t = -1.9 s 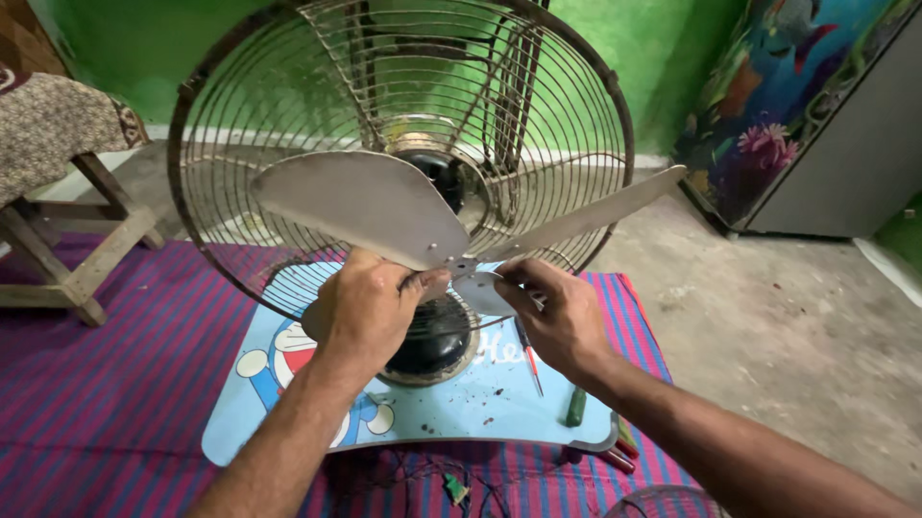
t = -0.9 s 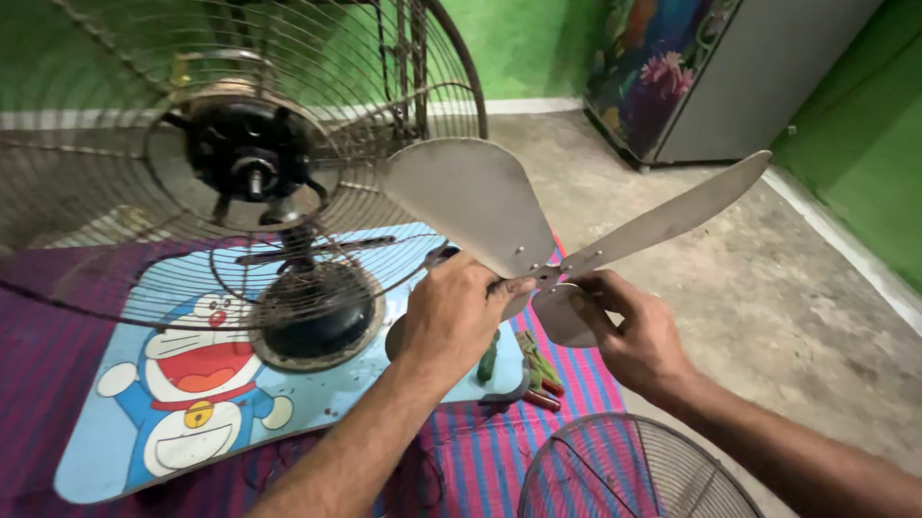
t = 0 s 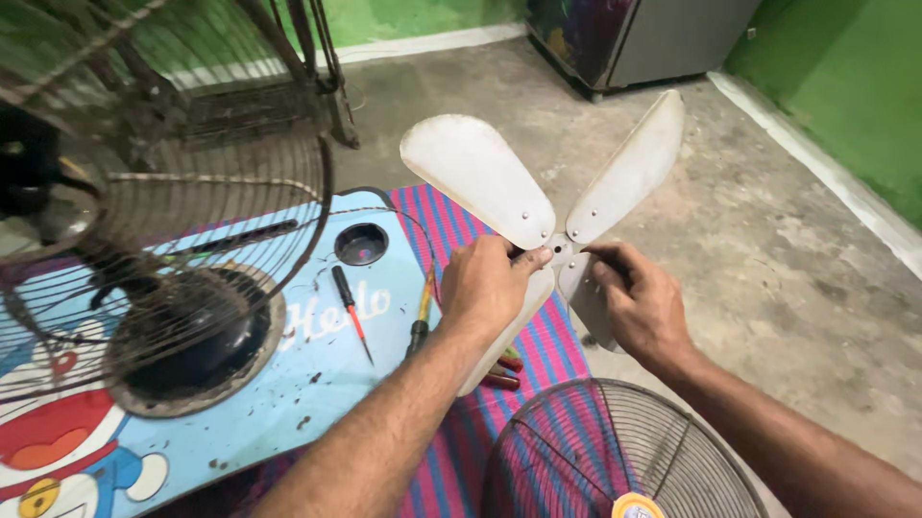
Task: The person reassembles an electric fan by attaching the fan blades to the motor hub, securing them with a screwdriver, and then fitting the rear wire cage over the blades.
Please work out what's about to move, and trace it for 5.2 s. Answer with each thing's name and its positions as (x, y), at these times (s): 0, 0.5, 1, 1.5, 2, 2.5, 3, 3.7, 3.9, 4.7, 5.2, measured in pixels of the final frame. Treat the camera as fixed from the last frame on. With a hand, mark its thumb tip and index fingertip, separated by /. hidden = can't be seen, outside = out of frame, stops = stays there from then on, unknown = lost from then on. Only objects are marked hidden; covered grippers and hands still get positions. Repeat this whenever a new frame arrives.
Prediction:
white four-blade fan propeller: (558, 250) (569, 256) (559, 264) (546, 284) (550, 286) (550, 295) (550, 302) (541, 301) stops
left hand: (550, 253)/(530, 254) (567, 272)/(535, 257) (577, 289)/(537, 265) (573, 305)/(525, 290) (575, 310)/(527, 288) (575, 325)/(531, 294) (582, 325)/(541, 295) (571, 301)/(540, 268) (565, 298)/(534, 257) (481, 275)/(448, 226) (349, 240)/(314, 186)
right hand: (601, 270)/(595, 252) (609, 258)/(601, 246) (597, 259)/(587, 249) (583, 272)/(574, 265) (587, 278)/(579, 270) (585, 287)/(576, 280) (581, 295)/(576, 285) (572, 265)/(569, 249) (560, 265)/(557, 240) (465, 279)/(457, 225) (339, 290)/(349, 244)

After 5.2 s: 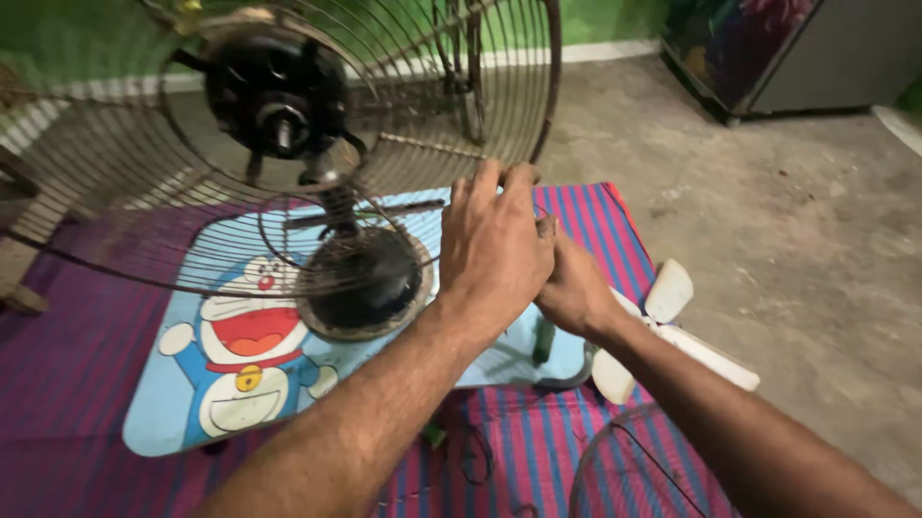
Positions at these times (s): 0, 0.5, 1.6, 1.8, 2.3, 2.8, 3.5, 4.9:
black table fan body with rear wire cage: (281, 104) (281, 104) (279, 104) (285, 96) (250, 89) (250, 89) (254, 93) (273, 90)
left hand: (551, 223)/(534, 176) (420, 183)/(399, 109) (313, 134)/(296, 36) (304, 145)/(302, 43) (338, 215)/(298, 164) (340, 267)/(285, 244) (351, 283)/(301, 282) (326, 259)/(338, 235)
right hand: (511, 269)/(521, 233) (430, 290)/(468, 248) (375, 286)/(384, 264) (377, 281)/(387, 263) (406, 295)/(428, 271) (278, 212)/(212, 104) (261, 152)/(168, 85) (299, 142)/(181, 76)

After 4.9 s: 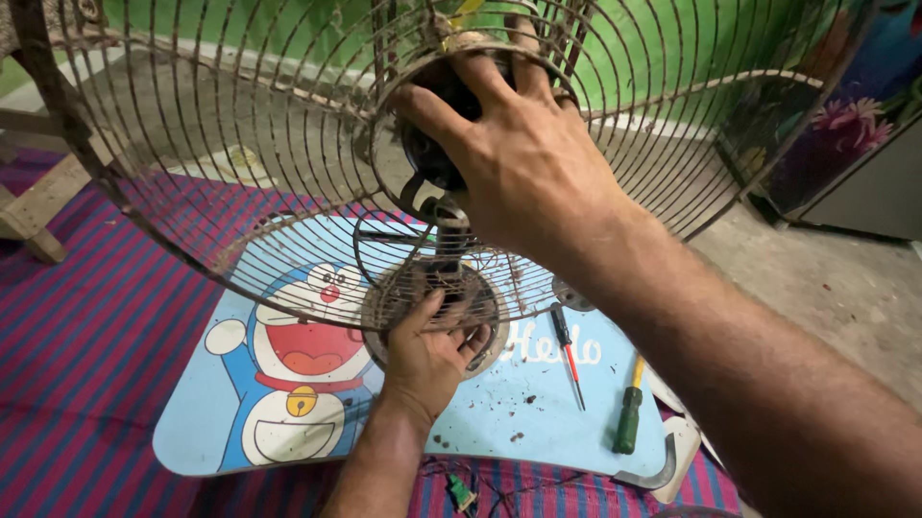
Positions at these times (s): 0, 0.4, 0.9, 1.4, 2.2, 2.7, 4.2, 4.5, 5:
black table fan body with rear wire cage: (461, 122) (463, 120) (516, 112) (510, 198) (472, 291) (473, 296) (469, 295) (466, 310) (463, 305)
left hand: (435, 293)/(443, 268) (437, 298)/(449, 285) (381, 312)/(379, 277) (310, 296)/(319, 287) (289, 292)/(276, 303) (289, 268)/(265, 240) (294, 245)/(281, 188) (290, 244)/(285, 207) (294, 248)/(267, 201)
right hand: (485, 183)/(401, 94) (478, 157)/(397, 80) (503, 157)/(490, 30) (505, 220)/(522, 129) (465, 283)/(491, 234) (468, 284)/(480, 256) (446, 261)/(477, 252) (455, 276)/(473, 271) (435, 266)/(468, 261)

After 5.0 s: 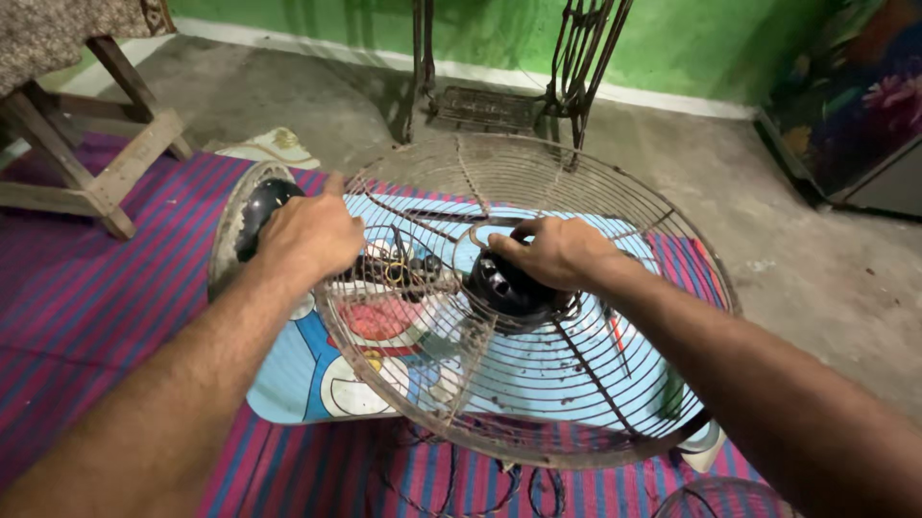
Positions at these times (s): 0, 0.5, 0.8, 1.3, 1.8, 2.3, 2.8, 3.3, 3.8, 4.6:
black table fan body with rear wire cage: (511, 281) (512, 282) (506, 287) (501, 286) (504, 291) (502, 283) (484, 282) stops
left hand: (358, 220)/(331, 176) (363, 229)/(327, 192) (388, 237)/(367, 202) (501, 265)/(497, 231) (524, 319)/(523, 271) (587, 278)/(580, 239) (805, 311)/(801, 257) (904, 407)/(897, 366) (854, 454)/(828, 403) (793, 467)/(756, 400)
right hand: (489, 240)/(517, 238) (488, 258)/(550, 256) (490, 261)/(546, 256) (516, 285)/(535, 257) (559, 253)/(565, 236) (644, 253)/(646, 238) (778, 256)/(780, 237) (852, 296)/(858, 282) (854, 351)/(864, 327) (826, 399)/(846, 372)

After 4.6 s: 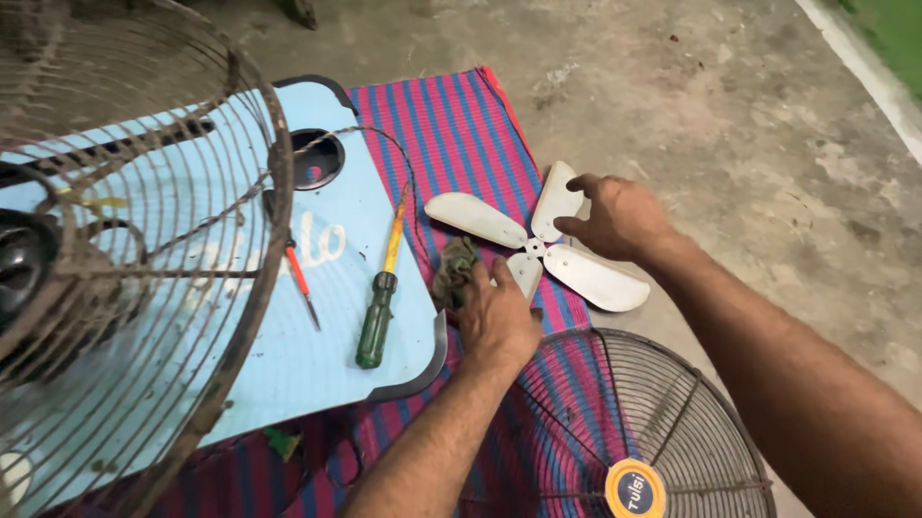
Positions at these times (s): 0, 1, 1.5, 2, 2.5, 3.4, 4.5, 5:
white four-blade fan propeller: (536, 249) (538, 246) (546, 248) (565, 231) (595, 196) (587, 98) outside outside
left hand: (539, 316)/(495, 259) (515, 312)/(492, 268) (526, 322)/(499, 267) (540, 312)/(513, 254) (567, 311)/(520, 233) (541, 268)/(477, 160) outside outside
right hand: (559, 227)/(577, 186) (574, 296)/(591, 234) (584, 294)/(593, 249) (606, 285)/(620, 234) (646, 267)/(669, 204) (666, 202)/(701, 111) (261, 159)/outside outside/(9, 95)

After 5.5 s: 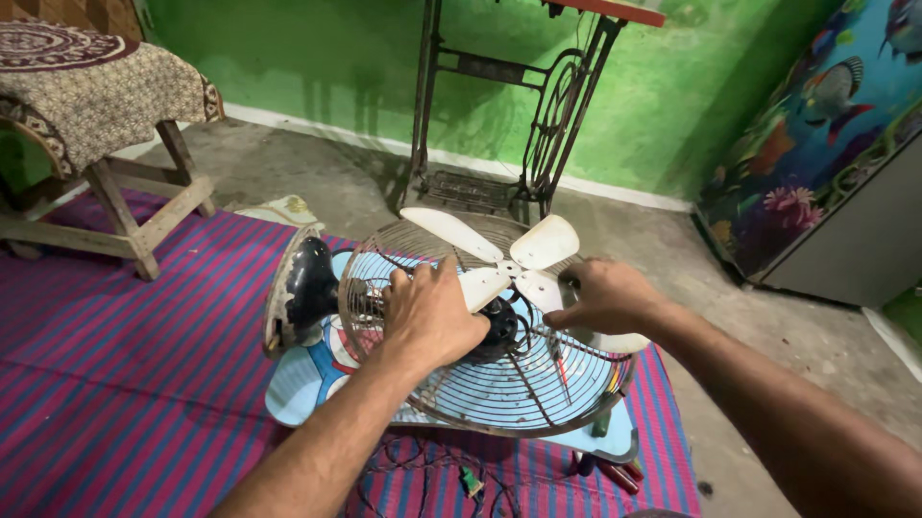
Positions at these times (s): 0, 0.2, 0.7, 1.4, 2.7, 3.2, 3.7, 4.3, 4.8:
white four-blade fan propeller: (509, 269) (499, 278) (494, 290) (498, 290) (517, 292) stops
left hand: (473, 323)/(448, 271) (464, 330)/(440, 277) (456, 344)/(432, 295) (463, 354)/(446, 311) (493, 292)/(505, 286) (495, 294)/(506, 289) (498, 294)/(509, 288) (498, 309)/(505, 295) (502, 314)/(503, 299)
right hand: (548, 323)/(571, 289) (539, 332)/(561, 298) (530, 344)/(549, 310) (541, 343)/(555, 312) (555, 333)/(548, 298) (558, 335)/(550, 297) stops

